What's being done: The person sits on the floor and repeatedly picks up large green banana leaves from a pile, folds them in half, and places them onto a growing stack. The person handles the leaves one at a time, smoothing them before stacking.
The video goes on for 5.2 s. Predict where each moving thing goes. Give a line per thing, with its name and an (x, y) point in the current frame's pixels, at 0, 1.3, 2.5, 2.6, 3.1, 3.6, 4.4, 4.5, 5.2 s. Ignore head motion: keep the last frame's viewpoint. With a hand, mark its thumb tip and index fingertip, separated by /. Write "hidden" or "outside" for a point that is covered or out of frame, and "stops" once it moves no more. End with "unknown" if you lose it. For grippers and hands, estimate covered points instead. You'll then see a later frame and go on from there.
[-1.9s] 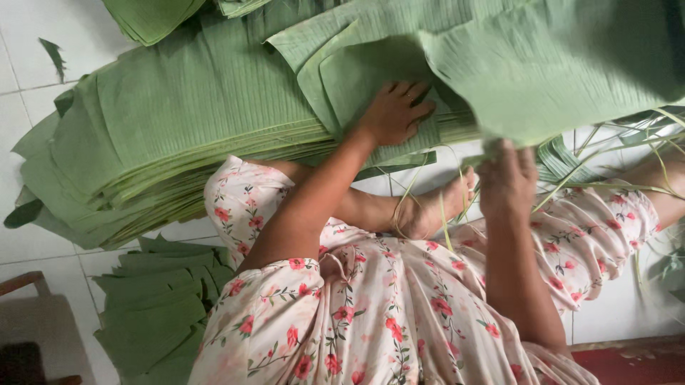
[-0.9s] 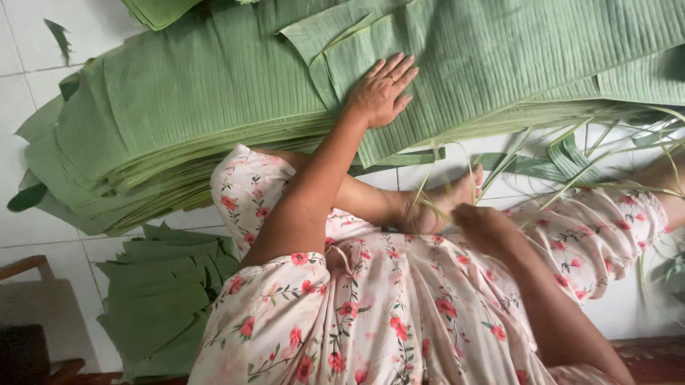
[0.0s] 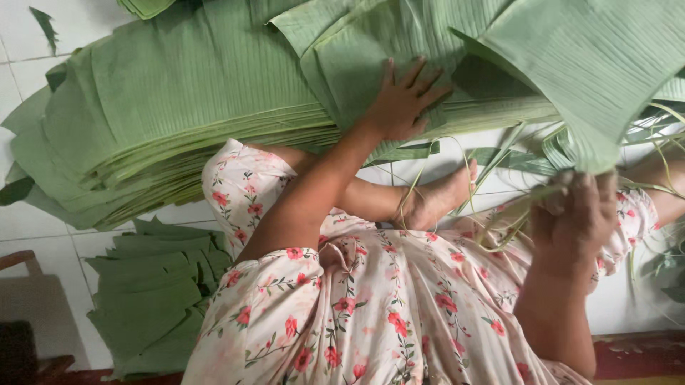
long green banana leaf: (589, 64) (468, 57) (370, 87) stops
wide green banana leaf section: hidden (574, 15) (574, 15) (574, 15) (574, 15) (574, 15) (537, 47) (533, 56) (501, 61)
narrow curled banana leaf scrap: hidden hidden hidden hidden hidden hidden (423, 86) (428, 94) (285, 74)
left hand: (423, 120)/(440, 87) (413, 109)/(431, 91) (404, 84)/(411, 49) (403, 88)/(409, 58) (408, 100)/(423, 77) (418, 109)/(429, 93) (432, 86)/(433, 76) (419, 72)/(422, 66) (252, 28)/(227, 12)
right hand: (568, 173)/(574, 161) (475, 128)/(476, 121) (375, 174)/(375, 180) (403, 184)/(399, 181) (524, 147)/(521, 131) (480, 101)/(481, 109) (438, 156)/(434, 164) (427, 167)/(426, 177) (479, 163)/(454, 161)

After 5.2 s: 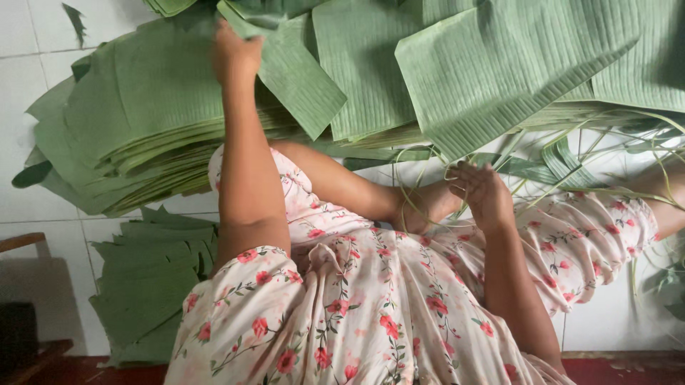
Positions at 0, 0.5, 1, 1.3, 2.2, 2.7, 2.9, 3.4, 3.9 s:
wide green banana leaf section: (503, 70) (506, 65) (473, 71) (467, 72) (472, 68) (473, 103) (430, 98) (425, 98) (410, 86)
left hand: (266, 31)/(243, 15) (357, 86)/(354, 69) (426, 102)/(437, 66) (422, 105)/(432, 74) (436, 128)/(447, 114) (432, 91)/(429, 48) (406, 45)/(392, 14) (429, 101)/(438, 73) (429, 103)/(445, 79)
right hand: (480, 169)/(456, 167) (464, 153)/(461, 154) (398, 161)/(391, 169) (379, 181)/(381, 191) (471, 121)/(467, 130) (474, 193)/(470, 198) (422, 186)/(416, 190) (419, 200)/(417, 198) (598, 176)/(595, 176)

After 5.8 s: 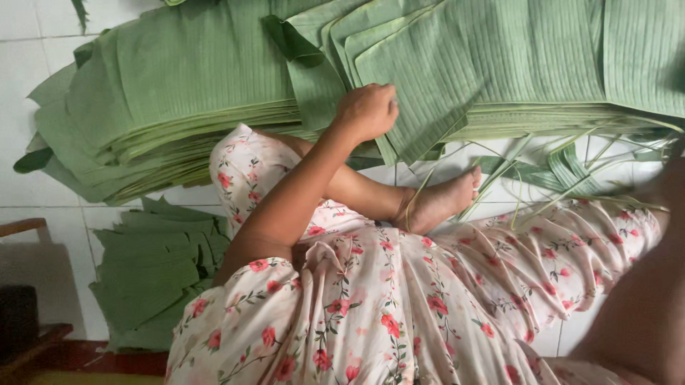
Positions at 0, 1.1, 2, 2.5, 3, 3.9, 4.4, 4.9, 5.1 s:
stack of square banana leaf pieces: (412, 86) (448, 96) (454, 91) (472, 57) (376, 29) outside stops
narrow curled banana leaf scrap: (310, 80) (310, 80) (310, 80) (310, 80) (310, 80) (310, 80) (310, 80) (296, 73) (228, 54)
small rectangular banana leaf piece: hidden (360, 72) (360, 72) (360, 72) (360, 72) (360, 72) (360, 72) (372, 69) (416, 62)
left hand: (394, 104)/(385, 101) (407, 107)/(405, 97) (409, 114)/(408, 108) (408, 94)/(408, 76) unknown

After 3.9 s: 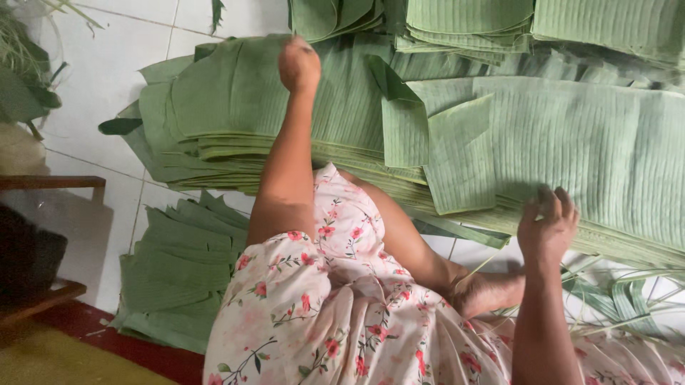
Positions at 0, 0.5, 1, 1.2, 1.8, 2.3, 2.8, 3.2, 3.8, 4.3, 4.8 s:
narrow curled banana leaf scrap: (401, 120) (401, 120) (388, 127) (332, 93) (186, 239) stops
small rectangular banana leaf piece: (460, 155) (460, 155) (467, 151) (510, 157) (508, 153) (450, 105) (436, 110) (436, 110) hidden hidden hidden
broad green banana leaf section: (557, 144) (557, 144) (557, 144) (557, 144) (557, 144) (557, 144) (557, 144) (595, 148) (561, 179) (522, 152) (560, 184)
left hand: (305, 39)/(308, 40) (334, 44)/(333, 39) (383, 108)/(380, 100) (298, 101)/(295, 81) (228, 177)/(202, 160) (459, 135)/(476, 120) (455, 139)/(470, 126) (455, 140)/(468, 125) (444, 105)/(453, 80) (476, 177)/(498, 161) (479, 182)/(487, 153)
right hand: (535, 201)/(542, 191) (518, 185)/(528, 177) (504, 179)/(514, 178) (530, 185)/(534, 185) (499, 186)/(516, 179) (494, 190)/(488, 181) (510, 199)/(512, 189) (520, 185)/(513, 183) (497, 229)/(495, 232) (528, 208)/(521, 211) (526, 249)/(524, 250)

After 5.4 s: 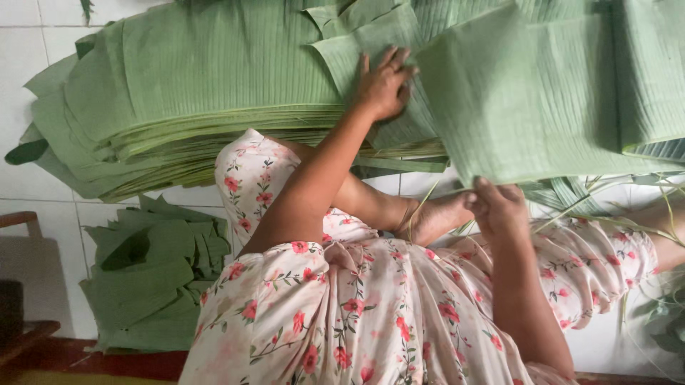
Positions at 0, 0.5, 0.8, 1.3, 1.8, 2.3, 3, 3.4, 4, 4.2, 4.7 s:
large green banana leaf: (546, 96) (570, 72) (570, 86) (537, 90) (484, 64) (543, 71) (518, 84) (489, 66) (500, 68) (539, 61) (581, 116)
left hand: (410, 82)/(414, 55) (418, 100)/(425, 68) (415, 100)/(422, 71) (387, 54)/(387, 25) (417, 108)/(429, 89) (417, 113)/(424, 82) (382, 38)/(378, 20) (421, 108)/(436, 88) (421, 109)/(430, 85) (423, 109)/(427, 84) (421, 102)/(427, 75)
right hand: (484, 179)/(480, 188) (439, 127)/(435, 135) (498, 146)/(493, 150) (460, 171)/(460, 161) (432, 139)/(427, 145) (484, 145)/(483, 139) (443, 170)/(439, 178) (411, 148)/(404, 152) (487, 125)/(482, 126) (489, 140)/(484, 139) (561, 208)/(563, 209)

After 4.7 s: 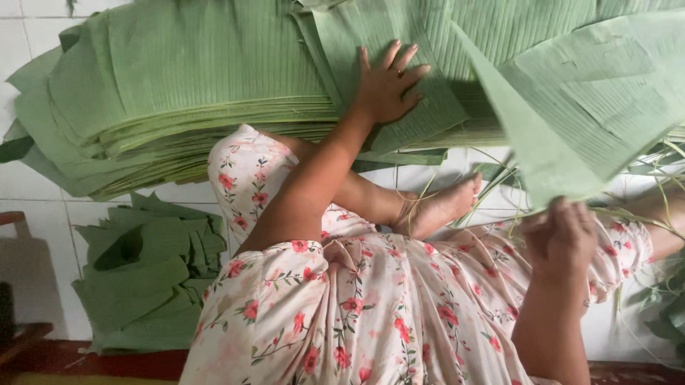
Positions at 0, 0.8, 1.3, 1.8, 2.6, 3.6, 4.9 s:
large green banana leaf: (578, 107) (471, 65) (534, 85) (552, 80) (540, 89) (520, 126) (557, 113)
torn banana leaf scrap: hidden hidden hidden hidden (355, 54) (434, 100) (136, 268)
left hand: (418, 95)/(423, 66) (416, 107)/(430, 86) (416, 108)/(421, 74) (429, 106)/(429, 73) (360, 70)/(372, 68) (394, 81)/(402, 84) (145, 175)/(87, 182)
right hand: (558, 199)/(560, 200) (473, 115)/(467, 119) (499, 156)/(496, 157) (509, 169)/(511, 180) (503, 151)/(499, 157) (531, 155)/(523, 158) (535, 152)/(537, 148)

